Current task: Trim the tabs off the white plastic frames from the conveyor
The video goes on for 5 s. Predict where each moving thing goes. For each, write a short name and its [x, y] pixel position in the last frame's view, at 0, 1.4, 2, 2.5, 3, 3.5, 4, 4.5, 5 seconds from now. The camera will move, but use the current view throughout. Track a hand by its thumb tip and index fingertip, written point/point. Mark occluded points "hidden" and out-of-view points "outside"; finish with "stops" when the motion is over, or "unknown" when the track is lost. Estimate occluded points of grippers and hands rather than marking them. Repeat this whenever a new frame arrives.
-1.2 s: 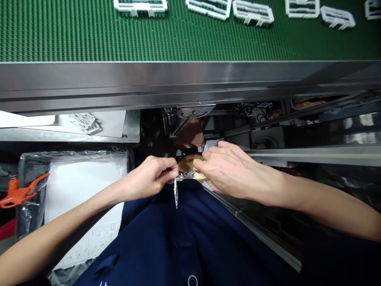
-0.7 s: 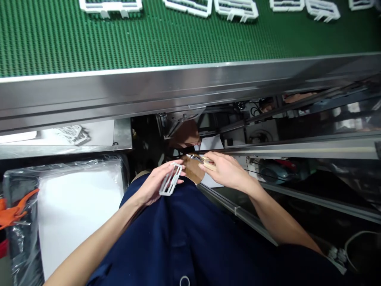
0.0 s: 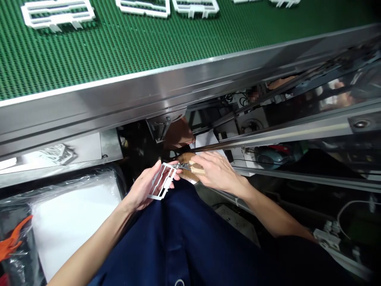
wooden-handled cutting pliers: [192, 167] outside [239, 142] [196, 157] [200, 137] [186, 129] [184, 134] [182, 136] [178, 143]
white plastic frame: [163, 181] hidden hidden hidden hidden [141, 184] [143, 189] [130, 186] [113, 176]
white plastic frame: [58, 13] [58, 13] [58, 13] outside [113, 99] [162, 157] [163, 162] [164, 164] [163, 171]
right hand: [194, 169]/[192, 164] outside [243, 146]/[241, 134] [197, 159]/[194, 149] [181, 143]/[185, 145] [168, 147]/[175, 143] [170, 153]/[175, 147] [169, 154]/[173, 150] [167, 159]/[170, 155]

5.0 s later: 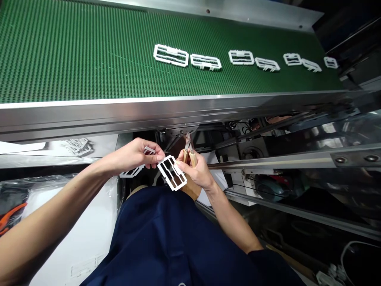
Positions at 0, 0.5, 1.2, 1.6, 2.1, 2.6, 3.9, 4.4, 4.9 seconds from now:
wooden-handled cutting pliers: [189, 151] [183, 160] [187, 187] [186, 189] [194, 180] [190, 179] [188, 162] [197, 157] [195, 158]
white plastic frame: [135, 167] [143, 173] [154, 181] [155, 184] [156, 188] hidden [160, 186] [147, 181] [155, 180]
white plastic frame: [172, 172] [168, 184] [165, 204] [167, 207] [166, 205] [160, 194] [176, 179] [178, 173] [177, 174]
left hand: [167, 159]/[164, 162] [168, 168]/[166, 172] [167, 183]/[163, 191] [168, 187]/[164, 194] [171, 190]/[172, 190] [158, 167]/[177, 176] [178, 157]/[174, 169] [159, 163]/[160, 161] [164, 159]/[170, 160]
right hand: [177, 163]/[180, 160] [172, 173]/[174, 171] [192, 191]/[189, 184] [196, 190]/[194, 184] [196, 182]/[204, 184] [194, 181]/[192, 176] [178, 173]/[183, 173] [185, 168]/[190, 169] [183, 170]/[188, 170]

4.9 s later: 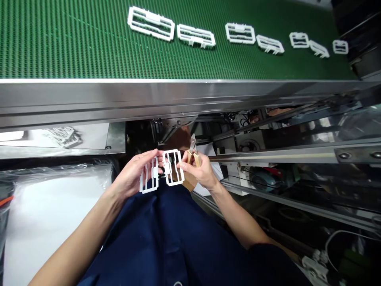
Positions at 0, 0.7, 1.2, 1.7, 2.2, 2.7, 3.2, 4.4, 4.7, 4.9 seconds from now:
wooden-handled cutting pliers: [193, 152] [172, 153] outside outside [179, 140] [183, 145] [181, 144] [177, 153] [173, 163] [172, 174]
white plastic frame: [149, 175] [152, 172] [154, 178] [134, 188] [128, 183] [139, 180] [134, 180] [134, 164] [133, 169] [136, 176]
white plastic frame: [173, 168] [156, 170] [158, 179] [137, 187] [130, 182] [140, 179] [135, 179] [134, 164] [133, 169] [136, 176]
white plastic frame: [151, 24] [151, 24] [151, 24] outside [158, 167] [165, 167] [163, 165] [162, 173] [159, 182] [156, 194]
left hand: [159, 152]/[166, 153] [148, 147]/[165, 150] [164, 163]/[161, 159] [142, 158]/[143, 160] [145, 155]/[144, 158] [155, 157]/[153, 159] [151, 156]/[151, 159] [152, 166]/[145, 172] [151, 169]/[150, 173] [153, 177]/[155, 183]
right hand: [180, 164]/[185, 164] [163, 166]/[167, 164] [208, 35]/[213, 31] outside [168, 154]/[172, 159] [173, 164]/[178, 159] [174, 164]/[177, 156] [171, 172]/[174, 165] [165, 180]/[169, 175] [162, 188]/[165, 184]

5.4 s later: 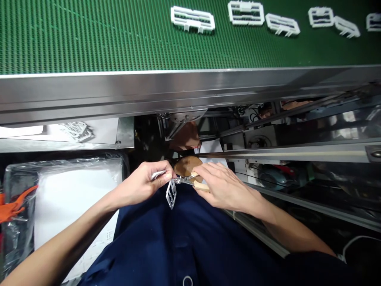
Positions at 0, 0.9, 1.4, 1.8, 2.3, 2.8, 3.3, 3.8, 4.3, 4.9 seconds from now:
wooden-handled cutting pliers: [193, 181] [193, 184] [202, 165] [195, 168] [195, 169] [196, 160] [194, 157] [185, 162] [194, 151] [187, 154]
white plastic frame: [158, 174] [164, 177] [159, 187] [162, 180] [162, 181] [162, 179] [162, 172] [161, 171] [151, 170] [158, 166]
white plastic frame: [158, 174] [164, 177] [159, 187] [162, 180] [162, 181] [162, 179] [162, 172] [161, 171] [151, 170] [158, 166]
white plastic frame: [171, 193] [174, 201] [173, 189] [165, 178] [165, 179] [165, 176] [164, 167] [162, 167] [184, 160] [175, 162]
left hand: [174, 175]/[170, 182] [180, 178]/[174, 185] [174, 170]/[180, 169] [167, 157]/[179, 162] [169, 158]/[180, 164] [167, 155]/[180, 160] [161, 148]/[177, 150] [159, 147]/[174, 149] [165, 151]/[164, 154] [153, 140]/[168, 146]
right hand: [199, 185]/[197, 179] [206, 183]/[207, 182] [199, 170]/[206, 173] [195, 173]/[198, 167] [196, 172]/[198, 169] [196, 165]/[200, 168] [189, 163]/[192, 166] [177, 170]/[180, 170] [193, 158]/[184, 162] [179, 165]/[179, 164]

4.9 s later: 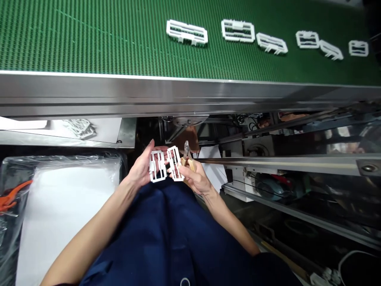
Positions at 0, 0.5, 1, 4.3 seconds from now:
wooden-handled cutting pliers: [188, 156] [160, 165] hidden hidden
white plastic frame: [157, 167] [150, 168] [80, 250] hidden
white plastic frame: [157, 167] [150, 168] [80, 250] hidden
white plastic frame: [175, 164] [152, 167] [80, 250] hidden
white plastic frame: [187, 33] [187, 33] hidden [233, 153]
left hand: [155, 141]/[169, 148] [142, 147]/[154, 148] [74, 244]/[69, 249] [259, 148]/[250, 145]
right hand: [179, 166]/[178, 166] [145, 174]/[155, 165] [106, 123]/[118, 114] unknown

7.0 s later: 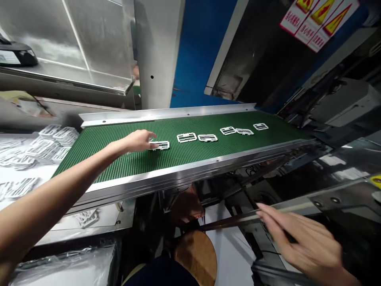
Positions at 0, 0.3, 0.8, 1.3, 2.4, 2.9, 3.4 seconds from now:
wooden-handled cutting pliers: hidden hidden hidden hidden [151, 213] [155, 213] [158, 222]
white plastic frame: hidden hidden outside outside [119, 283] [120, 276] [117, 246]
white plastic frame: hidden [131, 144] outside outside [117, 283] [118, 278] [116, 247]
white plastic frame: [159, 145] [156, 144] outside outside [136, 239] [140, 240] [149, 254]
left hand: [159, 149]/[157, 141] [156, 148]/[152, 144] outside outside [130, 247]/[126, 256] [126, 240]/[130, 245] [138, 244]/[134, 248]

